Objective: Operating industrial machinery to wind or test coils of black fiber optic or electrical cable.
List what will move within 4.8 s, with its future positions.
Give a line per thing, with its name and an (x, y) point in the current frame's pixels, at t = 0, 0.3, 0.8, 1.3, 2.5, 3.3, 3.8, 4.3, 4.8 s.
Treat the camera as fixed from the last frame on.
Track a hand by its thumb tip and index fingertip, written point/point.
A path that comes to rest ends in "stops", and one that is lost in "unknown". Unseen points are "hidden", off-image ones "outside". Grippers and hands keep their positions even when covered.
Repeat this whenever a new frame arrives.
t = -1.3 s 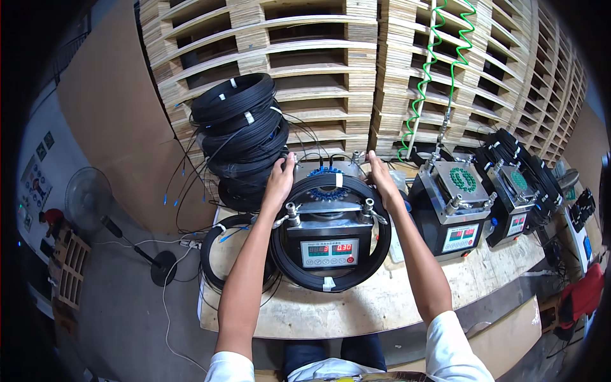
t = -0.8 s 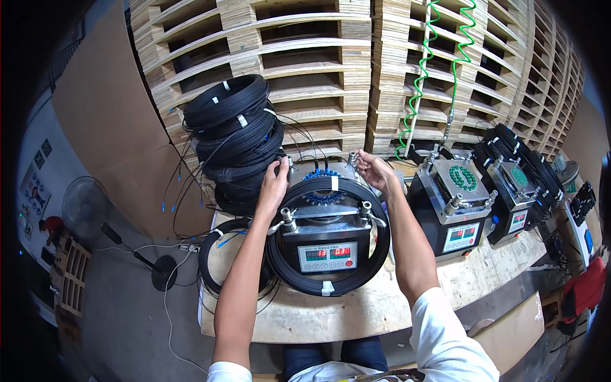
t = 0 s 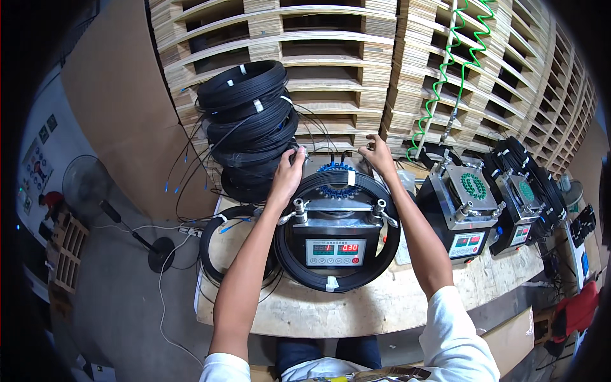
metal clamp lever: (291, 215) (291, 215) (291, 215) (291, 215) (297, 216) (312, 211) (311, 212) (306, 213) (313, 215)
metal clamp lever: (387, 217) (387, 217) (387, 217) (387, 217) (387, 217) (388, 215) (384, 217) (354, 210) (371, 215)
left hand: (302, 149)/(294, 155) (303, 150)/(290, 151) (296, 144)/(302, 148) (300, 138)/(302, 141) (296, 218)/(278, 219) (318, 210)/(312, 221) (315, 213)/(291, 181) (315, 214)/(290, 184) (317, 216)/(293, 186)
right hand: (360, 148)/(366, 137) (361, 133)/(355, 142) (383, 156)/(382, 151) (384, 158)/(380, 157) (392, 155)/(388, 153) (392, 218)/(395, 219) (381, 225)/(387, 224) (351, 207)/(359, 201) (345, 169)/(348, 165)

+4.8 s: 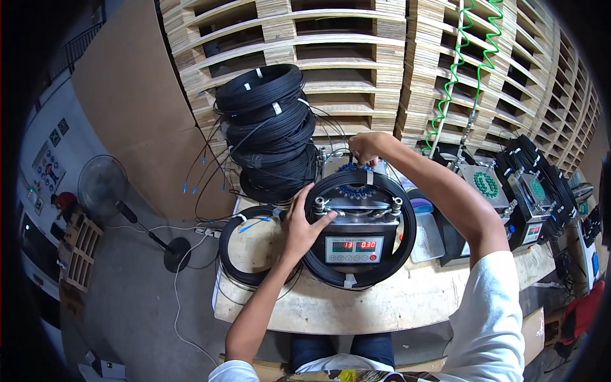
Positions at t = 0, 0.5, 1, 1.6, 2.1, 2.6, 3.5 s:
black cable end with blue connector: (350, 161) (350, 161) (350, 161) (353, 164) (336, 141) (341, 151) hidden
black cable end with blue connector: (360, 161) (357, 161) (358, 160) (364, 163) (367, 150) (355, 149) (380, 163)
left hand: (333, 213)/(310, 185) (331, 198)/(313, 171) (329, 189)/(313, 167) (348, 168)/(344, 162) (333, 141)/(332, 139) (347, 152)/(342, 147) (352, 178)/(354, 161)
right hand: (358, 168)/(361, 164) (359, 167)/(357, 162) (360, 164)/(360, 158) (363, 165)/(369, 159) (370, 154)/(370, 149) (359, 160)/(348, 134) (382, 167)/(375, 157)

